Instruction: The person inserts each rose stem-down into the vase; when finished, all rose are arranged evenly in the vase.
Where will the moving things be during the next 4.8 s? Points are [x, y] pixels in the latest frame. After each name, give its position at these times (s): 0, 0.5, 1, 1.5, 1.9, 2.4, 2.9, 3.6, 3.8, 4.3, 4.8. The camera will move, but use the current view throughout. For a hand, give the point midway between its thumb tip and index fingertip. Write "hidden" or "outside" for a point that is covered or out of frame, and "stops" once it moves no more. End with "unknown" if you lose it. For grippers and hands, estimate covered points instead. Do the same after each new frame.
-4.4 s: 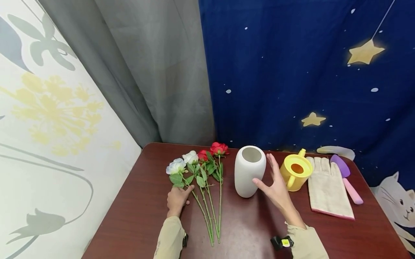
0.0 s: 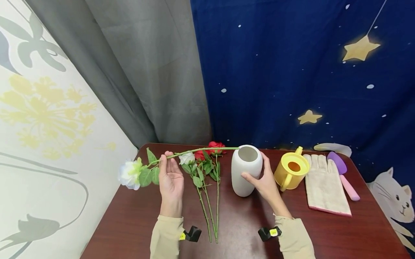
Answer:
pale blue rose: [165, 158] [166, 154] [173, 147] [186, 145] [195, 144] [207, 144] [242, 151] [247, 149] stops
left hand: [160, 155] [173, 149] [188, 144] [205, 144] [215, 144] [226, 148] [226, 166] [180, 193] [184, 193] [194, 192] [198, 190]

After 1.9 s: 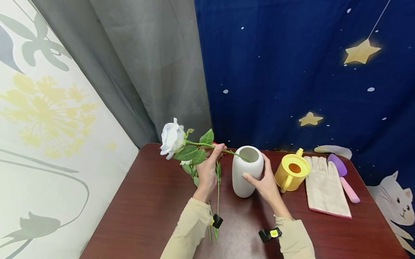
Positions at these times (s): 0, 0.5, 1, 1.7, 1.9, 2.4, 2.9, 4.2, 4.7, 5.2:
pale blue rose: [197, 144] [209, 144] [243, 151] [248, 149] stops
white rose: [194, 176] [194, 176] [194, 176] [194, 176] [194, 176] [194, 176] [197, 180] [172, 167] [171, 171] [178, 169]
left hand: [217, 144] [227, 149] [228, 166] [181, 193] [185, 193] [195, 192] [199, 190] [176, 181] [180, 178] [183, 174]

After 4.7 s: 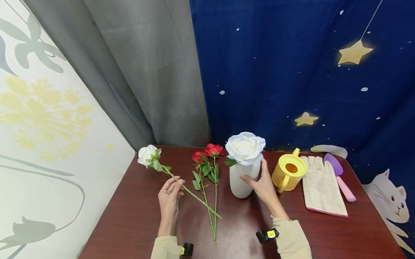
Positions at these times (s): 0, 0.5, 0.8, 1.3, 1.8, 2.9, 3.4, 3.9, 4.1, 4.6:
white rose: [168, 172] [175, 170] [176, 169] [159, 170] [152, 166] [166, 146] [174, 138] [184, 132] [195, 134] [206, 140]
left hand: [177, 180] [180, 176] [180, 173] [171, 172] [172, 164] [197, 149] [207, 146] [218, 147] [225, 150] [227, 154]

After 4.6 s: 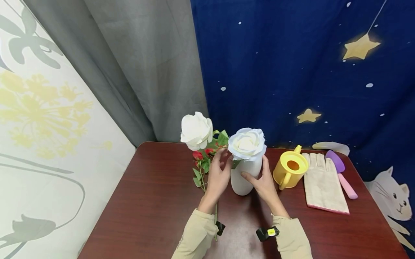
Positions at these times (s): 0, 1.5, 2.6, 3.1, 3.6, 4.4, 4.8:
white rose: [207, 138] [263, 125] stops
red rose: [201, 177] [201, 177] [200, 178] [198, 179] [198, 179] [187, 184] [172, 179]
left hand: [228, 152] [197, 190] [200, 191] [198, 191] [197, 191] [188, 189] [175, 183]

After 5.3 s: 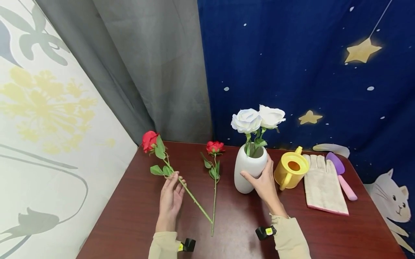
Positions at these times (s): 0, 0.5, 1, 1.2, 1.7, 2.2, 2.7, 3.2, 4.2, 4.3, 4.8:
red rose: [169, 167] [165, 164] [159, 161] [161, 163] [161, 162] [163, 158] [170, 150] [179, 142] [203, 134] [205, 132] [227, 134]
left hand: [173, 174] [174, 167] [173, 160] [173, 160] [177, 159] [185, 153] [195, 148] [211, 143] [233, 144] [234, 144] [242, 147]

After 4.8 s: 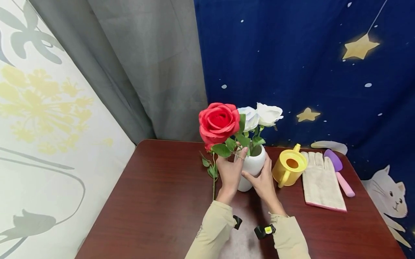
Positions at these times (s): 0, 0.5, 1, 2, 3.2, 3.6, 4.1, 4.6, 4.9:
red rose: [224, 133] [227, 138] [226, 138] [237, 134] [235, 131] stops
left hand: [240, 145] [233, 144] [237, 143] [239, 148] [210, 180] stops

